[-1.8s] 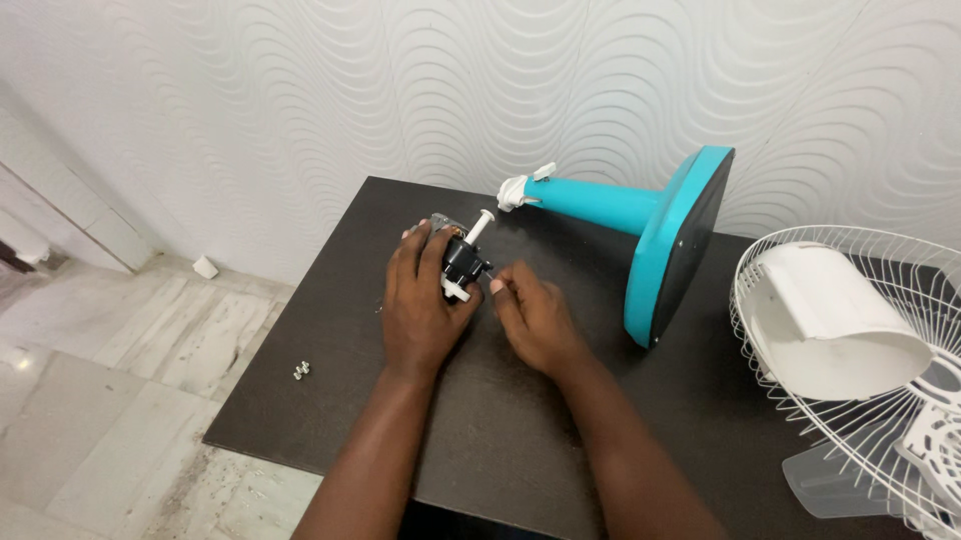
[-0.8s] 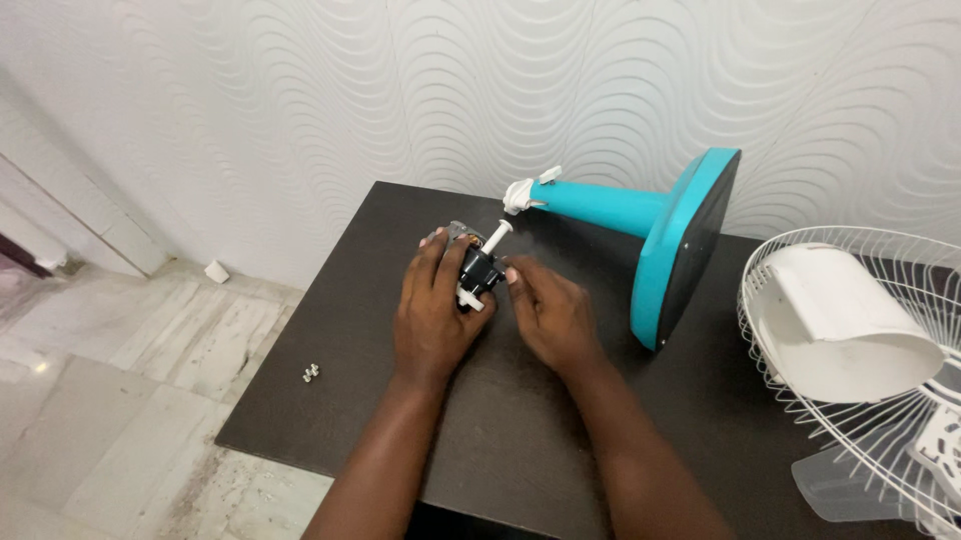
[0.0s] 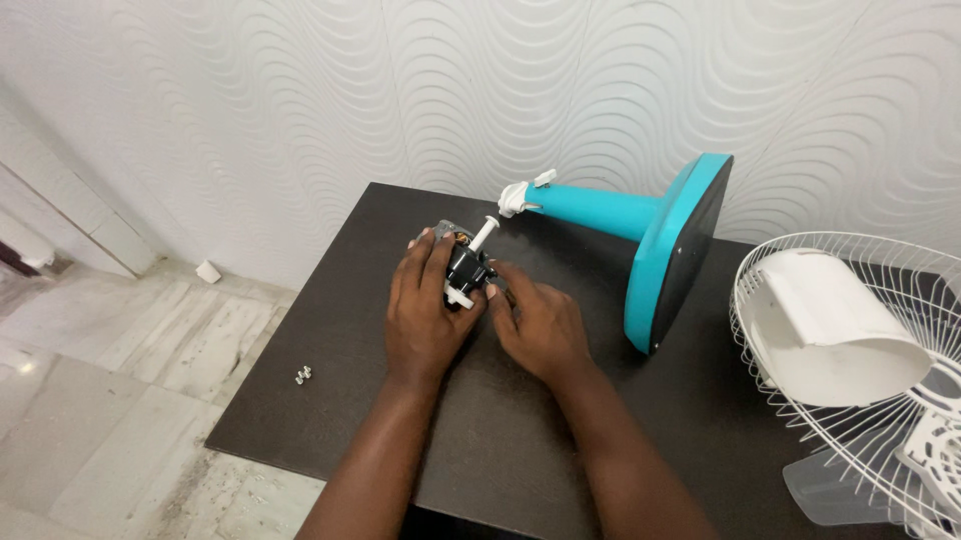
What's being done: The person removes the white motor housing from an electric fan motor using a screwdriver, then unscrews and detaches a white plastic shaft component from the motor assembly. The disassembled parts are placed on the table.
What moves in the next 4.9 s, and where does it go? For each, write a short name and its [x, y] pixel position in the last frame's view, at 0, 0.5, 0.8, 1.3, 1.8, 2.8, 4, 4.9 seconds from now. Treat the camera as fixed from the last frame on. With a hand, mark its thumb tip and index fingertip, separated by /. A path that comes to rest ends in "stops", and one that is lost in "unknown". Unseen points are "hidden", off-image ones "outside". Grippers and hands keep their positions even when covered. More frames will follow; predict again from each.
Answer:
grey fan motor with black gearbox and white shaft: [455, 258] [453, 257] [447, 255] [439, 256] stops
left hand: [483, 288]/[446, 235] [482, 287]/[444, 237] [466, 293]/[440, 236] [457, 299]/[443, 238] [439, 291]/[424, 230] [452, 292]/[443, 240] [447, 287]/[431, 239] [446, 290]/[430, 241]
right hand: [491, 292]/[495, 260] [487, 288]/[495, 260] [501, 281]/[505, 277] [501, 302]/[492, 278] [485, 308]/[492, 280] [486, 306]/[484, 285] [501, 299]/[496, 282] [500, 292]/[496, 285]

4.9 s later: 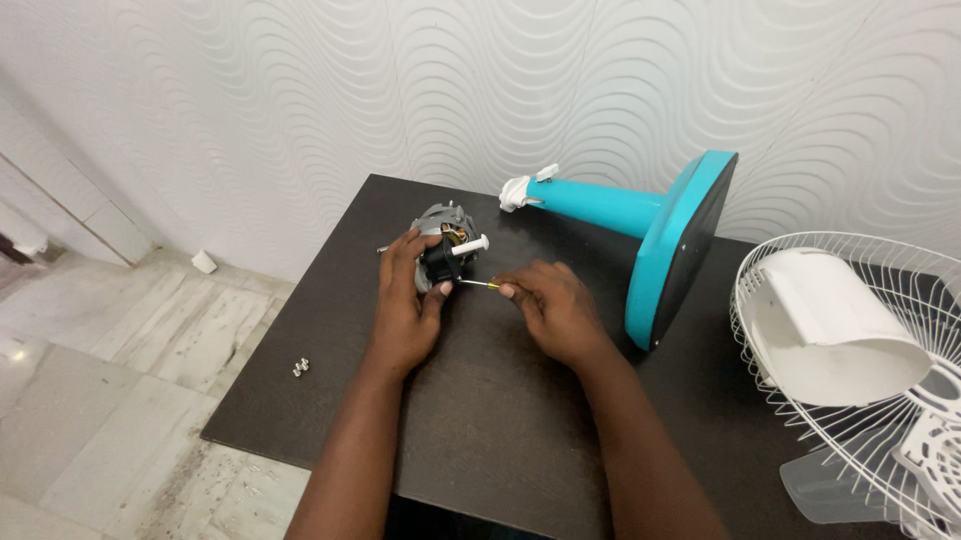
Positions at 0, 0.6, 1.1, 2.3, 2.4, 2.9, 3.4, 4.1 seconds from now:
left hand: [449, 285]/[434, 236] [450, 288]/[438, 239] [451, 291]/[443, 242] [456, 297]/[451, 249] [455, 293]/[449, 246] [456, 290]/[454, 248] [457, 291]/[456, 252] [460, 294]/[459, 258]

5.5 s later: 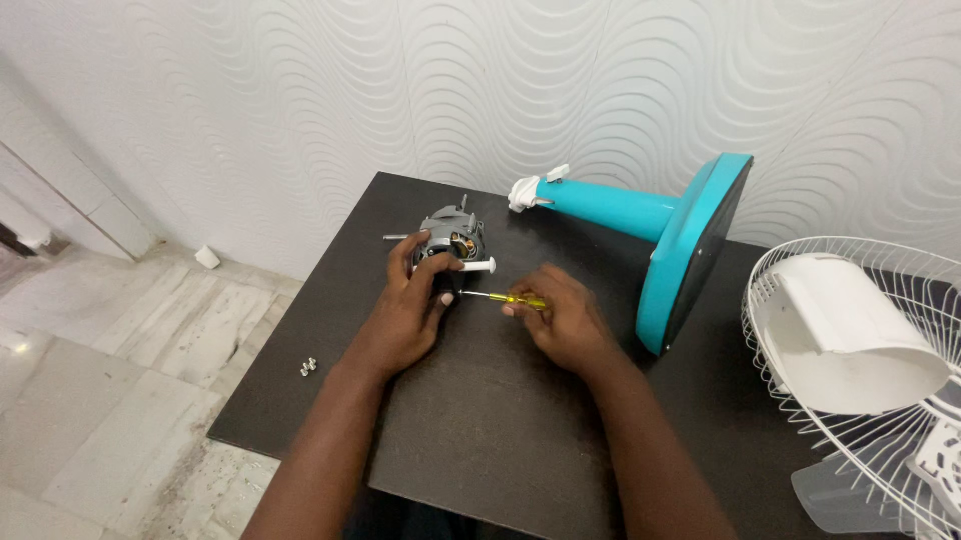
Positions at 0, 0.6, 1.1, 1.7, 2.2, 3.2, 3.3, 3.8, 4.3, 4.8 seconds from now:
yellow-handled screwdriver: [510, 300] [504, 301] [503, 299] [509, 299] [507, 308] [510, 296] [511, 296] [516, 282] stops
right hand: [509, 310]/[516, 297] [503, 296]/[510, 297] [496, 302]/[506, 296] [510, 302]/[509, 288] [478, 311]/[488, 298] [475, 303]/[479, 304] [475, 302]/[479, 301] [478, 304]/[479, 300] stops

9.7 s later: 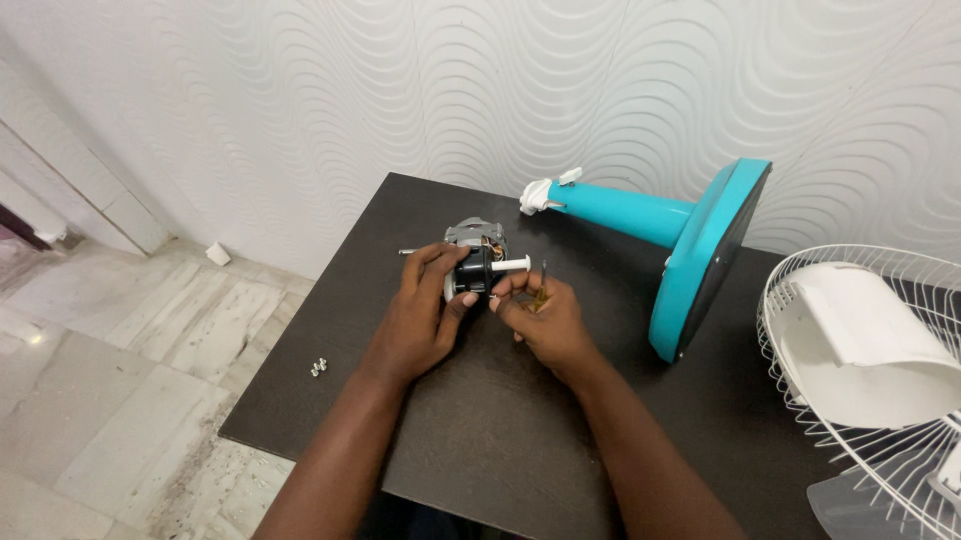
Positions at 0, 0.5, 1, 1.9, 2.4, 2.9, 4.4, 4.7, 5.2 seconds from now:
yellow-handled screwdriver: [542, 294] [545, 294] [546, 292] [563, 293] [534, 314] [515, 321] [517, 322] [546, 302] [547, 299]
small silver screw: [490, 296] [491, 296] [496, 293] [515, 290] [486, 309] hidden hidden hidden hidden
left hand: [473, 293]/[464, 248] [472, 294]/[462, 248] [470, 294]/[458, 246] [476, 312]/[459, 260] [478, 310]/[482, 294] [422, 345]/[420, 338] [327, 376]/[287, 371] [375, 357]/[336, 328] [482, 309]/[462, 251]
right hand: [493, 302]/[496, 295] [492, 301]/[499, 295] [500, 301]/[500, 294] [519, 300]/[526, 290] [492, 315]/[494, 304] [479, 328]/[485, 318] [483, 325]/[489, 321] [503, 294]/[524, 274] [506, 285]/[511, 265]

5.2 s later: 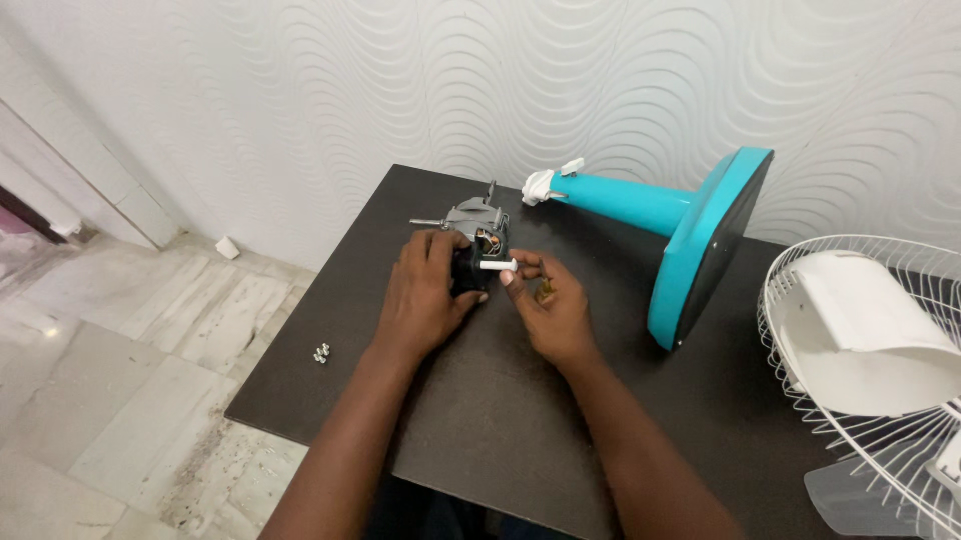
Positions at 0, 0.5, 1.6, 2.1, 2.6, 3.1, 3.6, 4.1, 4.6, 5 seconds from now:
left hand: [481, 297]/[461, 240] [465, 289]/[455, 243] [473, 278]/[453, 242] [473, 280]/[457, 248] [485, 282]/[440, 242] [480, 277]/[445, 249] stops
right hand: [504, 273]/[510, 254] [509, 271]/[514, 258] [498, 267]/[500, 264] [501, 276]/[505, 258] [502, 270]/[506, 272] [500, 273]/[506, 278] [497, 282]/[503, 261] [495, 269]/[511, 288] [494, 271]/[505, 274] [495, 275]/[507, 271]

